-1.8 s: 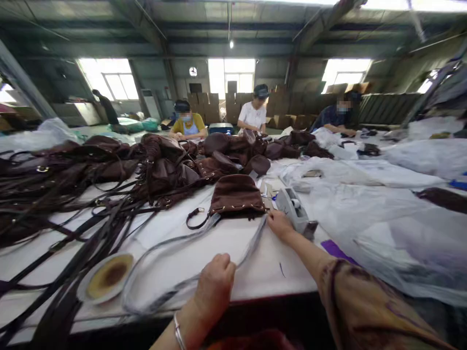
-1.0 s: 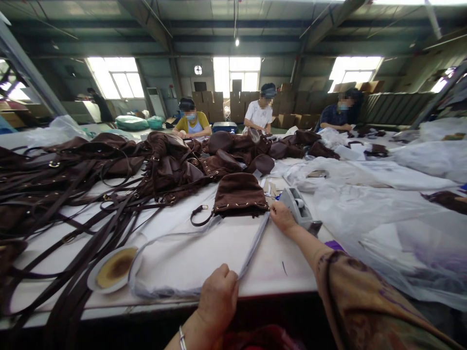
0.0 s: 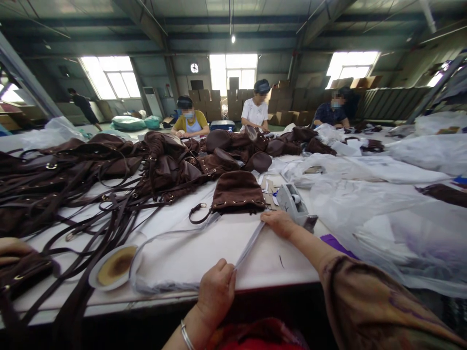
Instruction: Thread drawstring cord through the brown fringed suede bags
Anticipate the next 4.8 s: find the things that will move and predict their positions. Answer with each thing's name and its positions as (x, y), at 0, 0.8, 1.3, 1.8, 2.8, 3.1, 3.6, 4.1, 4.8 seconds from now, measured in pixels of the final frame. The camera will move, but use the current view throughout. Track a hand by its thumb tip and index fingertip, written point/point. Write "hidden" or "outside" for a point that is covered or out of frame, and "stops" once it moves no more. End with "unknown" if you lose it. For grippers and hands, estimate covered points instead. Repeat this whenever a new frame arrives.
bag strap in translucent plastic sleeve: (186, 287) (183, 286) (175, 283) (180, 285) (252, 244) (252, 245) (242, 251) (224, 261) (249, 260)
left hand: (230, 270)/(232, 280) (229, 255)/(225, 267) (222, 249)/(218, 261) (244, 255)/(239, 257) (241, 257)/(244, 260) (240, 256)/(243, 260) (234, 262)/(231, 261) (196, 287)/(195, 291) (205, 288)/(206, 294)
right hand: (268, 221)/(264, 223) (261, 228)/(257, 225) (268, 215)/(265, 218) (268, 217)/(264, 219) (265, 213)/(267, 219) (268, 212)/(269, 215) (255, 243)/(255, 249) (261, 235)/(260, 238) (220, 287)/(214, 284)

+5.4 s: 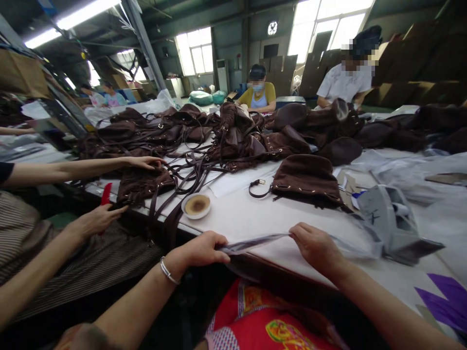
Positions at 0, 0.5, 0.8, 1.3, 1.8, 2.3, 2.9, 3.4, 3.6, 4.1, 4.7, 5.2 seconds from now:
bag strap in translucent plastic sleeve: (255, 241) (259, 245) (262, 246) (264, 234) (265, 252) (269, 241) (276, 239) (316, 222) (312, 220) (305, 230) (264, 249) (302, 302)
left hand: (227, 263)/(227, 259) (237, 261)/(240, 275) (237, 268)/(233, 267) (250, 240)/(252, 244) (228, 275)/(221, 280) (251, 258)/(242, 267) (267, 242)/(262, 243) (283, 253)/(282, 257) (293, 253)/(288, 254) (255, 233)/(249, 230) (203, 216)/(205, 221) (264, 228)/(259, 237)
right hand: (291, 234)/(291, 240) (297, 230)/(295, 234) (301, 231)/(299, 234) (283, 241)/(272, 227) (286, 242)/(291, 248) (293, 243)/(285, 235) (282, 245)/(291, 256) (287, 252)/(293, 262) (292, 253)/(297, 263) (273, 267)/(263, 262) (317, 253)/(311, 259) (297, 235)/(298, 235)

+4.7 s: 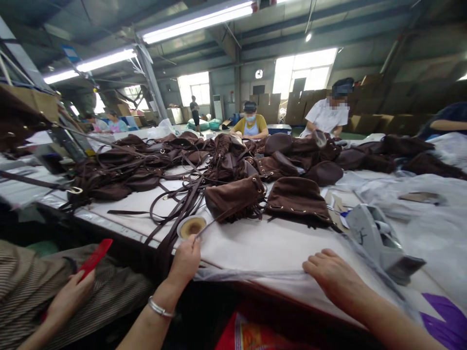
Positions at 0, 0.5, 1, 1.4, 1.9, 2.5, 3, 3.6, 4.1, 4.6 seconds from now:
bag strap in translucent plastic sleeve: (263, 274) (306, 335) (313, 326) (311, 326) (312, 327) (313, 327) (312, 329) (315, 329) (316, 328) (320, 344)
left hand: (201, 240)/(202, 246) (262, 251)/(258, 261) unknown
right hand: (316, 277)/(311, 284) (294, 257)/(296, 257) (288, 276)/(282, 279) (288, 257)/(287, 262) (290, 252)/(290, 259) (296, 264)/(289, 266) (291, 258)/(292, 263) (290, 255)/(289, 262) (294, 259)/(293, 254) (291, 253)/(293, 261)

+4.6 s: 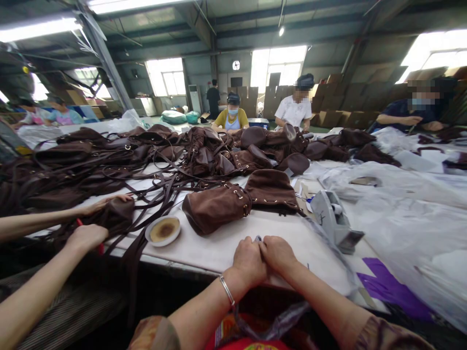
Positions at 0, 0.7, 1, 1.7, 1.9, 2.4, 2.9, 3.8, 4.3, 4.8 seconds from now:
bag strap in translucent plastic sleeve: (285, 319) (280, 312) (280, 323) (275, 292) (276, 284) (268, 270) (273, 274) (264, 261) (261, 248) (258, 246)
left hand: (261, 255)/(259, 253) (253, 245)/(250, 246) (261, 251)/(258, 251) (258, 250)/(254, 251) (258, 252)/(255, 250) (255, 248)/(250, 246) (261, 253)/(258, 250) (257, 256)/(256, 254) (262, 251)/(254, 248) (255, 248)/(253, 247)

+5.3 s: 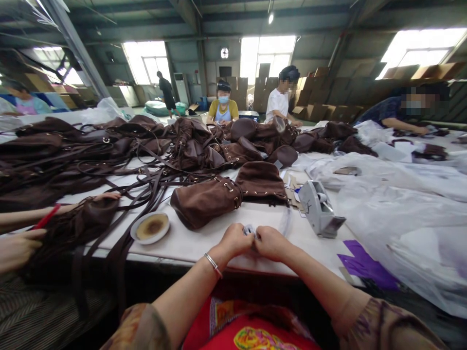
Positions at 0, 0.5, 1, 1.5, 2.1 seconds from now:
bag strap in translucent plastic sleeve: (250, 233) (252, 239) (256, 242) (256, 241) (253, 238)
right hand: (255, 239)/(257, 241) (260, 251)/(257, 250) (286, 222)/(284, 226) (284, 217)/(275, 216) (260, 242)/(256, 244)

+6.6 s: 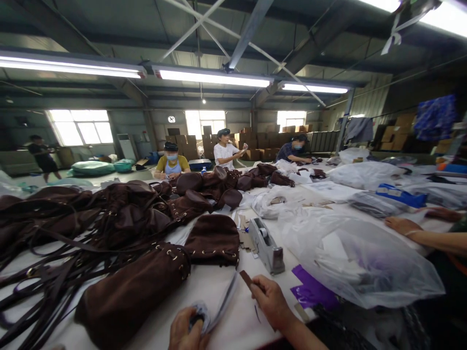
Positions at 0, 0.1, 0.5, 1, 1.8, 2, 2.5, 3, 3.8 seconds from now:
bag strap in translucent plastic sleeve: hidden hidden (209, 301) (215, 308) (226, 301) (228, 308) (227, 310) (224, 310) (219, 306)
small brown cardboard strip: (247, 280) (248, 279) (237, 311) (225, 316) outside outside outside outside (226, 333)
right hand: (252, 286)/(253, 294) (253, 284)/(254, 294) (242, 313)/(250, 330) (230, 317)/(242, 336) (230, 308)/(224, 311) (227, 311)/(228, 311) (229, 309)/(226, 309) (229, 315)/(220, 318) outside/(227, 335)

